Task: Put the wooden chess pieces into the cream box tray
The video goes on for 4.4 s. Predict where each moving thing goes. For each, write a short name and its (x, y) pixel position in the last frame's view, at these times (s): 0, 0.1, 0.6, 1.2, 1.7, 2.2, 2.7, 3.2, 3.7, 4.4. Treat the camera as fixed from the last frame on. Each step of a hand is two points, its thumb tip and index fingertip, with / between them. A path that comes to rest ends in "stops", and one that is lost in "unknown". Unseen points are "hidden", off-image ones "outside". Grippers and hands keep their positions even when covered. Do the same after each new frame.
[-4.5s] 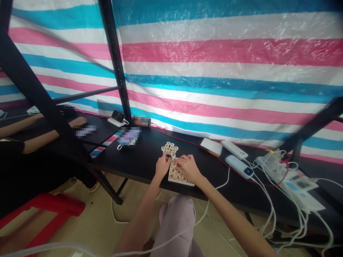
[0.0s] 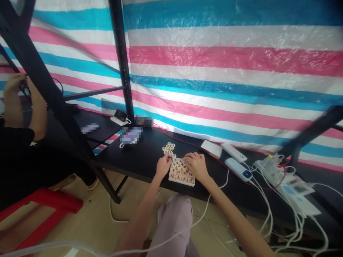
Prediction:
round wooden chess piece: hidden hidden (178, 148) (192, 165) (192, 171) (191, 170) hidden hidden hidden hidden
round wooden chess piece: hidden hidden hidden hidden hidden hidden (174, 154) (184, 153) (174, 171) hidden
right hand: (184, 160)/(182, 159) (181, 154)/(177, 151) (179, 148)/(178, 148) (194, 163)/(193, 161) (192, 169)/(192, 171) (192, 167)/(191, 169) (176, 156)/(173, 155) (184, 154)/(184, 153) (175, 173)/(175, 169) (177, 168)/(176, 167)

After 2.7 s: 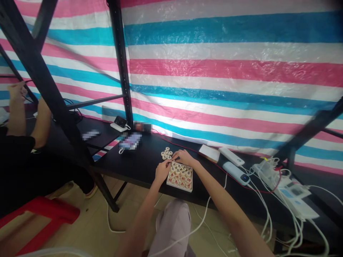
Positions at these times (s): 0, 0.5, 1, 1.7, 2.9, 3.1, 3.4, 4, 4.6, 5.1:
round wooden chess piece: (173, 158) (182, 157) (172, 176) hidden hidden hidden hidden hidden hidden hidden
round wooden chess piece: hidden hidden hidden hidden (186, 168) (179, 174) (179, 175) hidden hidden hidden
round wooden chess piece: hidden hidden hidden hidden hidden hidden hidden hidden (175, 155) (186, 171)
left hand: (170, 164)/(172, 162) (171, 163)/(172, 163) (171, 164)/(171, 161) (170, 164)/(171, 162) (167, 163)/(170, 163) (168, 164)/(171, 163) (168, 163)/(171, 163) (167, 163)/(170, 163) (169, 171)/(169, 168) (170, 172)/(172, 173)
right hand: (174, 161)/(171, 160) (182, 159)/(182, 158) (173, 178)/(173, 174) (175, 173)/(174, 172) (186, 169)/(184, 165) (179, 174)/(179, 172) (179, 176)/(180, 174) (180, 166)/(177, 165) (175, 156)/(175, 156) (184, 171)/(186, 171)

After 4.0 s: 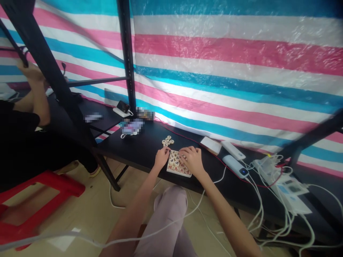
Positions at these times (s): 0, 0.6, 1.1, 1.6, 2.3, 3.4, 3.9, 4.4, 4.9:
round wooden chess piece: hidden (176, 144) (186, 160) (183, 164) hidden hidden hidden hidden hidden
round wooden chess piece: hidden (164, 141) (164, 141) (164, 141) (164, 141) (190, 161) (189, 165) stops
left hand: (168, 151)/(170, 151) (169, 158)/(169, 156) (170, 159)/(172, 160) (171, 160)/(172, 163) (163, 155)/(166, 153) (169, 154)/(169, 153) stops
right hand: (180, 154)/(178, 153) (176, 144)/(176, 144) (184, 159)/(186, 159) (183, 166)/(183, 167) (182, 151)/(178, 147) (191, 159)/(190, 159) (191, 165)/(189, 167) (188, 158)/(186, 159) (188, 155)/(185, 154)

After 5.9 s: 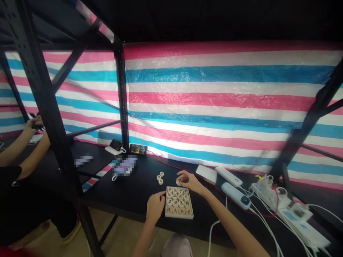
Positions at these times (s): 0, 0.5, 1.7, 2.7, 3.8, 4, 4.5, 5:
round wooden chess piece: (178, 181) (171, 209) stops
round wooden chess piece: (161, 182) (161, 182) (160, 179) (183, 184) (195, 185) (195, 185) (194, 186) (181, 210)
right hand: (179, 184)/(177, 176) (175, 213)/(170, 208) (160, 183)/(161, 178) (182, 185)/(179, 186) (198, 186)/(195, 182) (196, 186)/(194, 183) (193, 189)/(193, 184) (180, 212)/(180, 211)

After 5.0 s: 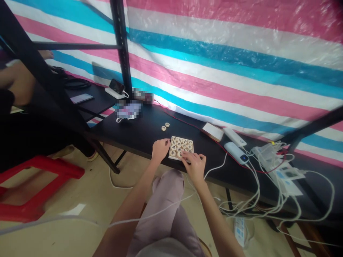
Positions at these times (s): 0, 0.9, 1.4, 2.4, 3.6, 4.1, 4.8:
round wooden chess piece: (164, 128) (164, 128) (169, 129) (186, 152) (184, 154) stops
round wooden chess piece: (167, 124) (167, 124) (167, 124) (167, 124) (168, 123) (178, 124) (190, 155)
right hand: (182, 156)/(182, 155) (177, 131)/(172, 126) (169, 131)/(167, 132) (189, 145)/(191, 145) (173, 130)/(172, 123) (175, 126)/(175, 124) (193, 156)/(191, 156)

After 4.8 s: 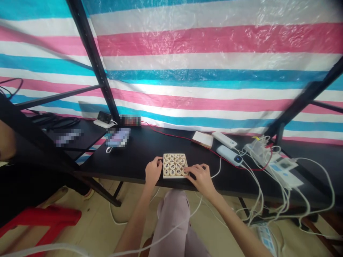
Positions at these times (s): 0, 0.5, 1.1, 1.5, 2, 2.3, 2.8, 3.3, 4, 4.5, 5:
yellow printed box lid: (203, 139) (203, 139) (192, 137) (175, 168) (175, 167) (176, 164) (173, 150) (172, 141) (172, 142) (172, 137) (197, 131)
left hand: (160, 162)/(163, 160) (160, 162)/(162, 160) (152, 161)/(154, 157) (168, 172)/(155, 162) (166, 167)/(159, 158) (168, 162)/(160, 154) (165, 148)/(162, 143) (163, 136)/(164, 136) (153, 139)/(156, 136) (156, 135)/(161, 134) (163, 135)/(162, 134)
right hand: (186, 173)/(185, 173) (189, 170)/(185, 168) (197, 142)/(195, 142) (192, 162)/(185, 159) (186, 166)/(184, 162) (186, 164)/(184, 158) (181, 150)/(182, 146) (181, 142)/(180, 139) (185, 141)/(182, 142) (182, 139)/(181, 136) (196, 137)/(196, 133)

